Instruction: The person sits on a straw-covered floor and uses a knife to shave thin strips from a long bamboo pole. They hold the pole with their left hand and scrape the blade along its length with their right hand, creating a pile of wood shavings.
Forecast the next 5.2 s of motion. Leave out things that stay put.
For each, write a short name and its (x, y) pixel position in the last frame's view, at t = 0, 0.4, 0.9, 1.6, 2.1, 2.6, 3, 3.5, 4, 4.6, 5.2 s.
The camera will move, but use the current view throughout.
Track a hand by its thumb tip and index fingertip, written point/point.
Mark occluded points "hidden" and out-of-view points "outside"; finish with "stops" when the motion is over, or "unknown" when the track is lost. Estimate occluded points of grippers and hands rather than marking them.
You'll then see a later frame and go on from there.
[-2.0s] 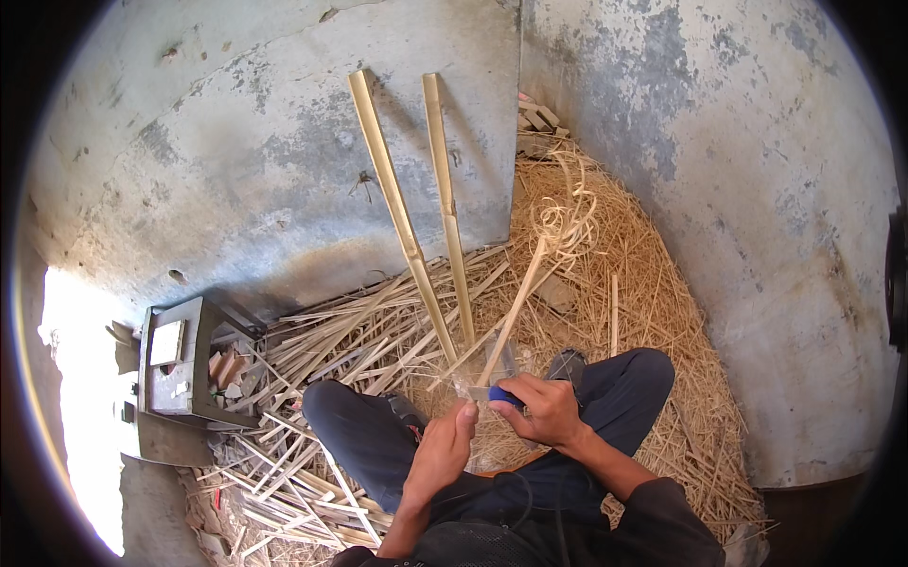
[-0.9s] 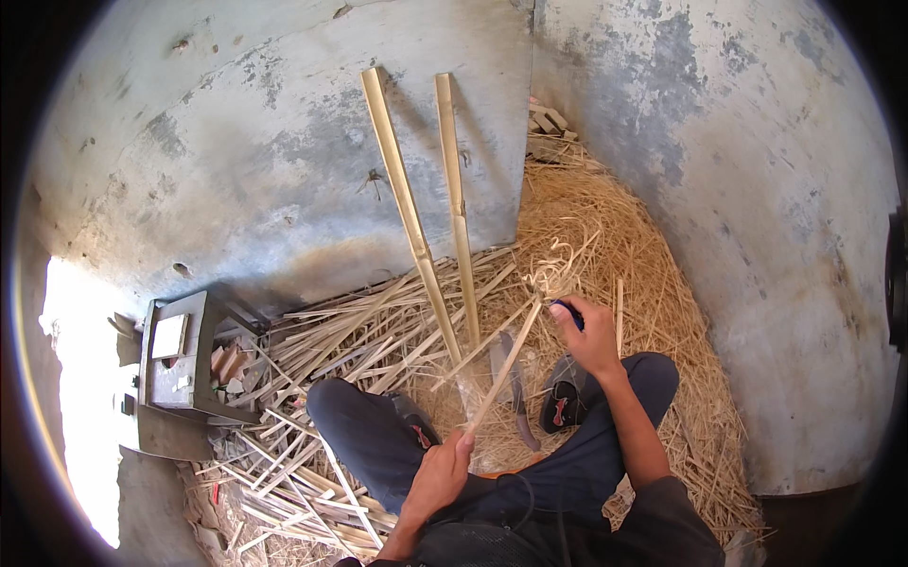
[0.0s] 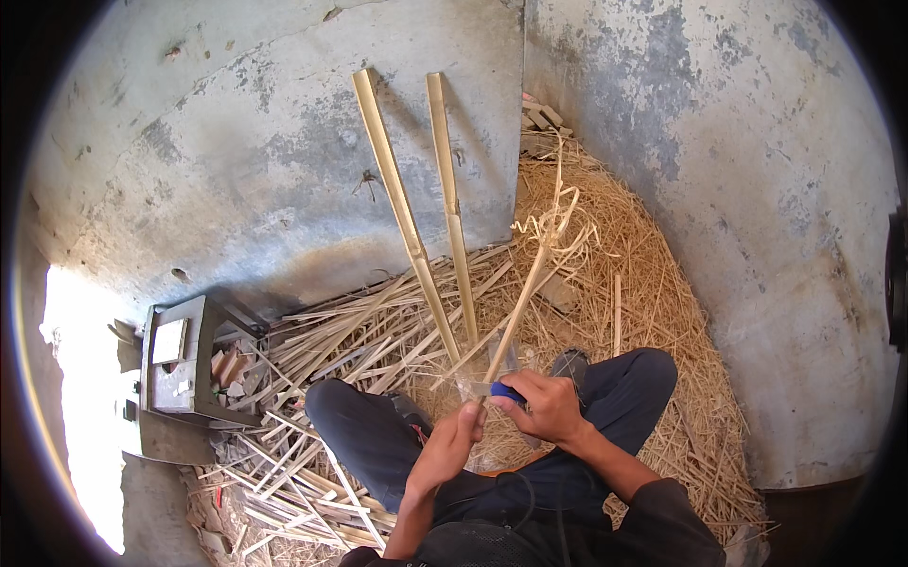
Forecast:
bamboo strip with curled shavings: (505, 340) (504, 341) (502, 377) (505, 345) (503, 354) (498, 380) (495, 382) (461, 374) (455, 370) (493, 373) (497, 378)
blue utility knife: (502, 391) (504, 382) (563, 306) (507, 386) (516, 363) (558, 307) (562, 312) (591, 310) (521, 363) (540, 334) (550, 334)
left hand: (469, 404)/(480, 426) (467, 405)/(477, 427) (469, 432)/(473, 450) (472, 404)/(490, 429) (473, 410)/(485, 433) (466, 435)/(473, 453) (464, 434)/(472, 461) (430, 412)/(455, 443) (426, 398)/(450, 426) (457, 404)/(476, 436) (465, 423)/(486, 431)
right hand: (491, 401)/(503, 382) (495, 390)/(508, 372) (551, 306)/(559, 303) (496, 398)/(507, 379) (504, 377)/(518, 363) (537, 312)/(549, 306) (546, 311)/(543, 323) (590, 282)/(577, 287) (515, 342)/(508, 341) (513, 336)/(498, 327) (515, 334)/(509, 328)

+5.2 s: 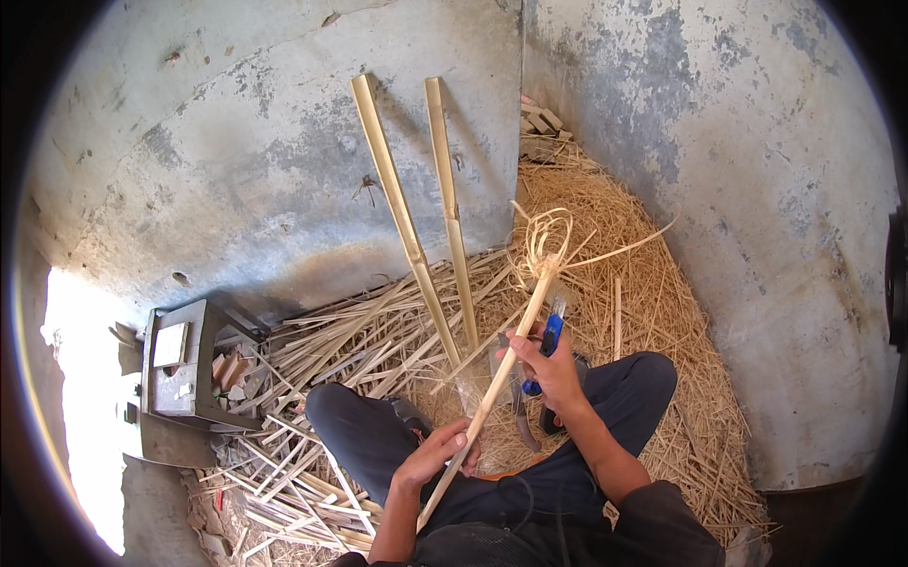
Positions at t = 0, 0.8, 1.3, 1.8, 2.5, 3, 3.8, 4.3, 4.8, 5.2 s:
bamboo strip with curled shavings: (497, 383) (497, 350) (495, 351) (495, 368) (496, 364) (497, 356) (494, 359) (481, 372) (498, 356) (499, 358)
blue utility knife: (549, 339) (514, 388) (509, 386) (555, 322) (518, 378) (507, 384) (518, 368) (550, 348) (508, 392) (528, 367)
left hand: (464, 428)/(486, 435) (477, 418)/(462, 401) (479, 416)/(465, 402) (476, 431)/(464, 421) (476, 429)/(461, 420) (479, 422)/(464, 413) (475, 425)/(457, 414) (459, 439)/(449, 432) (478, 422)/(465, 412) (480, 421)/(467, 412)
right hand: (514, 339)/(508, 333) (505, 402)/(512, 375) (502, 398)/(510, 374) (543, 329)/(553, 312) (511, 387)/(519, 368) (500, 394)/(508, 375) (512, 372)/(523, 356) (537, 354)/(544, 342) (496, 403)/(510, 383) (517, 376)/(528, 361)

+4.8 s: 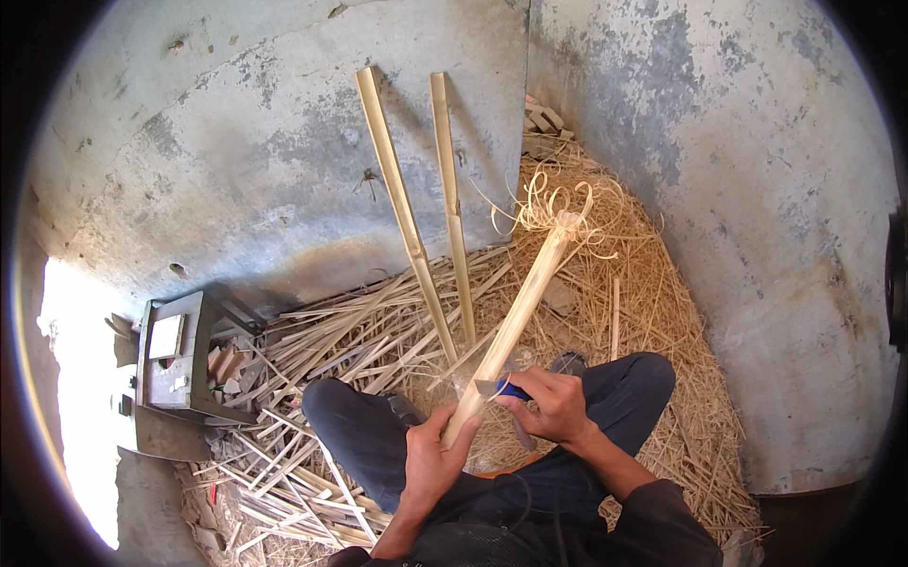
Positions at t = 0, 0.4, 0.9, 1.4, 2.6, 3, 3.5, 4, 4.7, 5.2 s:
bamboo strip with curled shavings: (498, 353) (499, 355) (496, 384) (475, 354) (490, 352) (511, 334) (510, 336) (509, 332) (506, 331) (487, 344)
blue utility knife: (508, 390) (529, 365) (587, 303) (582, 319) (558, 342) (513, 393) (508, 396) (506, 397) (506, 389) (541, 362)
left hand: (477, 419)/(464, 409) (479, 418)/(466, 409) (471, 445)/(464, 437) (446, 421)/(462, 423) (447, 408)/(489, 432) (474, 413)/(485, 401) (489, 412)/(474, 387) (491, 410)/(474, 384) (484, 407)/(472, 389) (469, 409)/(454, 392)
right hand: (496, 401)/(510, 380) (518, 374)/(528, 359) (572, 301)/(579, 292) (567, 341)/(583, 302) (547, 351)/(552, 335) (503, 407)/(512, 382) (497, 409)/(507, 386) (498, 409)/(506, 385) (508, 389)/(518, 371) (530, 369)/(542, 350)

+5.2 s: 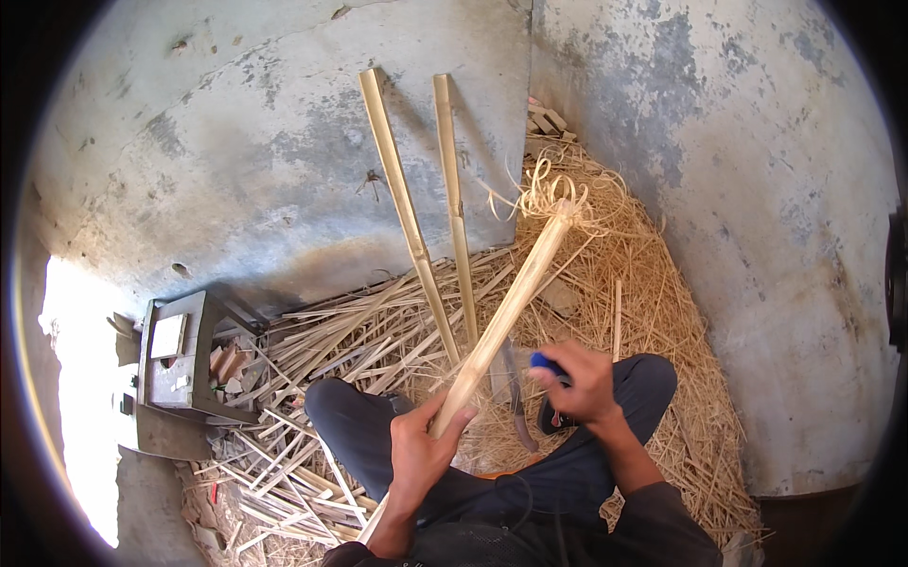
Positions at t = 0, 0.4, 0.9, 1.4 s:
bamboo strip with curled shavings: (490, 344) (506, 341) (504, 359) (497, 358)
blue utility knife: (543, 363) (509, 389) (579, 314) (558, 320)
left hand: (471, 409)/(456, 392) (488, 408)/(472, 387) (479, 421)/(470, 407) (468, 427)/(462, 417)
right hand: (532, 369)/(544, 350) (499, 400)/(509, 376) (553, 328)/(566, 316) (546, 327)/(556, 311)

